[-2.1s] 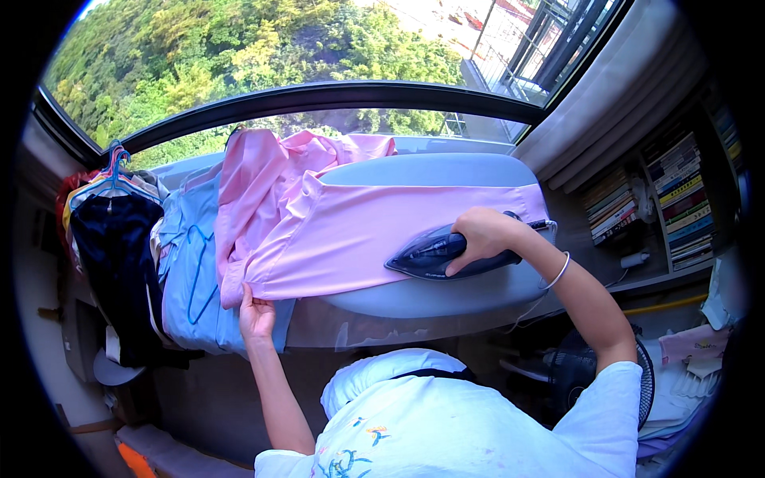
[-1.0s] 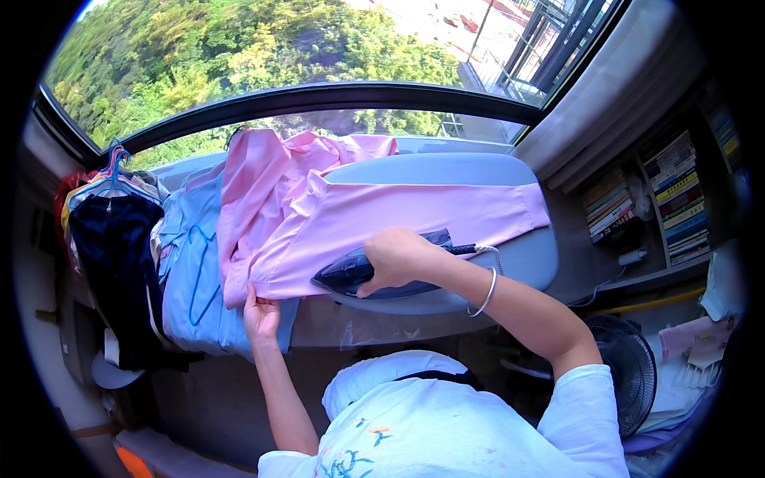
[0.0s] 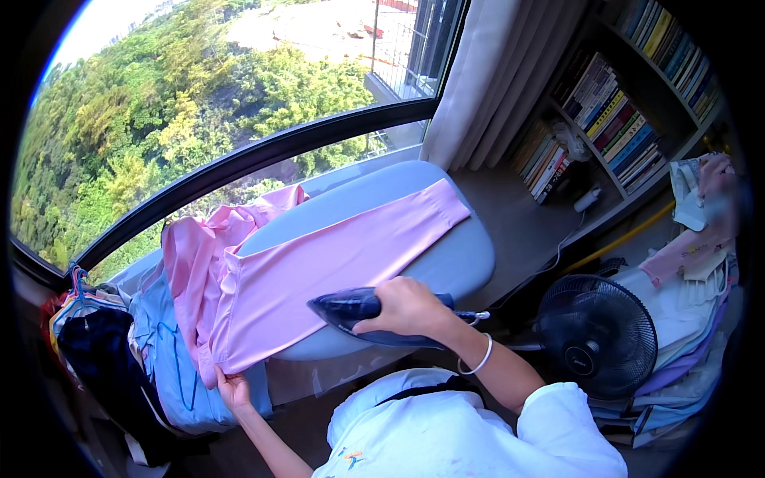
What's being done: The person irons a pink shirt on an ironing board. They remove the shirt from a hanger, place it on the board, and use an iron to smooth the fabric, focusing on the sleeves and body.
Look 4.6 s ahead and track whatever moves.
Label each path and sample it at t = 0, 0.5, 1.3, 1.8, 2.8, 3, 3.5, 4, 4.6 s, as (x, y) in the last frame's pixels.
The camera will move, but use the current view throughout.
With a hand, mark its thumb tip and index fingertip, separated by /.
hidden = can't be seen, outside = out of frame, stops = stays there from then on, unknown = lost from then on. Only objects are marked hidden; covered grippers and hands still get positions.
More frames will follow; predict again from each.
dark blue steam iron: (380, 315) (476, 222) (499, 194) (518, 218) (513, 222) stops
pink long-sleeved shirt: (251, 281) (249, 286) (251, 292) (243, 293) (252, 248) (292, 267) (298, 262) (324, 205) (315, 231)
left hand: (211, 366)/(215, 356) (234, 361)/(240, 352) (235, 369)/(237, 360) (256, 367)/(256, 361) (318, 289)/(300, 264) (398, 329)/(392, 298) (245, 263)/(239, 243) (247, 182)/(244, 182) (339, 261)/(325, 248)
right hand: (361, 327)/(387, 306) (466, 202)/(481, 209) (507, 198)/(509, 190) (513, 230)/(517, 225) (432, 261)/(445, 219) (377, 274)/(397, 228) (355, 266)/(372, 228) (416, 147)/(426, 122) (426, 214)/(424, 204)

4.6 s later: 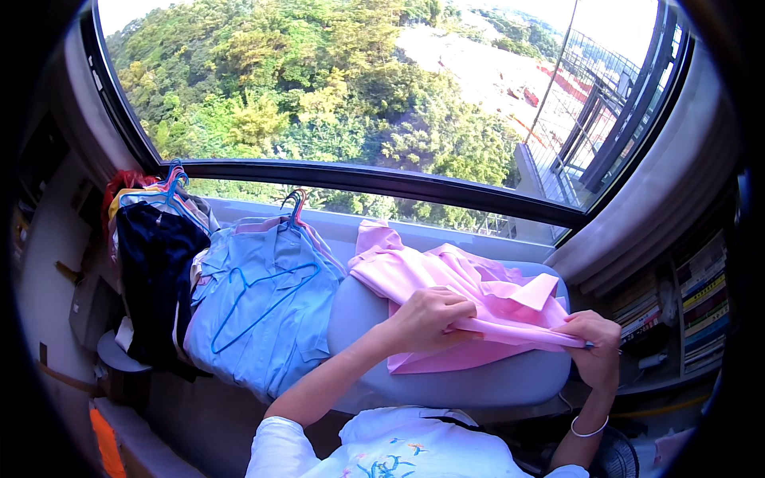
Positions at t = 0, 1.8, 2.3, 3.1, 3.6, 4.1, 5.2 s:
pink long-sleeved shirt: (466, 301) (559, 147) (486, 285) (503, 223) (536, 238) (513, 307) (501, 310)
left hand: (468, 335)/(466, 320) (148, 81)/(148, 74) (249, 279)/(253, 276) (279, 221)/(279, 220) (280, 258)/(287, 249) (291, 337)/(297, 332) (313, 327)/(313, 315)

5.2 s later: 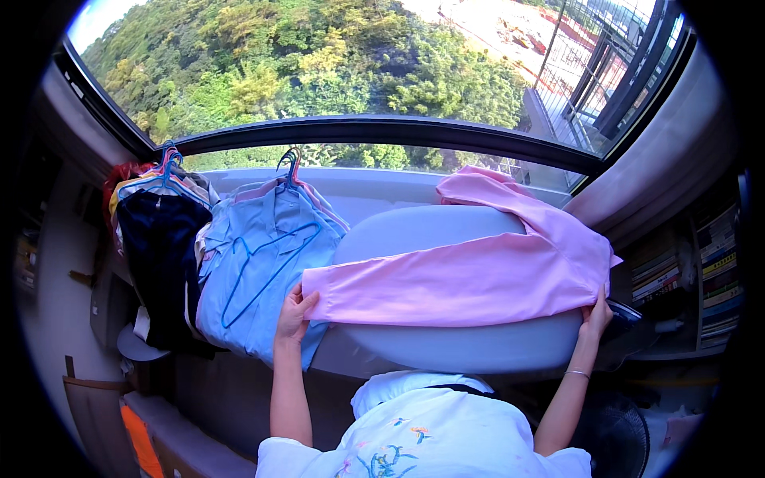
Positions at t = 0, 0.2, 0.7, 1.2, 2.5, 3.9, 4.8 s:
pink long-sleeved shirt: (514, 263) (512, 264) (526, 271) (523, 268) (526, 276) (519, 269) (517, 268)
left hand: (316, 291)/(315, 279) (314, 283)/(317, 275) (333, 289)/(329, 274) (327, 290)/(323, 272) (361, 308)/(356, 281) (380, 319)/(372, 281) (380, 318)/(365, 276)
right hand: (604, 286)/(595, 288) (595, 288)/(586, 294) (601, 299)/(593, 303) (606, 302)/(592, 314) (601, 291)/(598, 301) (565, 217)/(567, 217) (546, 244)/(562, 219)

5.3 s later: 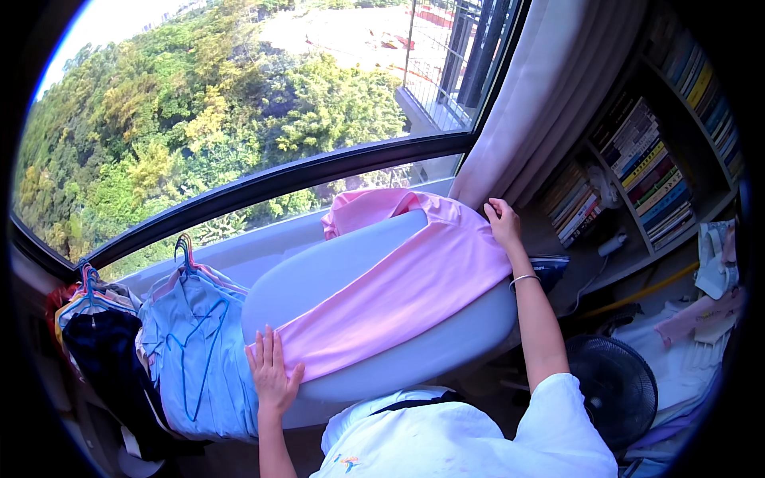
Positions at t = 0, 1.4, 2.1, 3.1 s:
dark blue steam iron: (547, 271) (547, 271) (547, 271) (542, 288)
right hand: (485, 205)/(492, 200) (455, 258)/(471, 224) (524, 301)/(530, 303) (561, 274)/(553, 275)

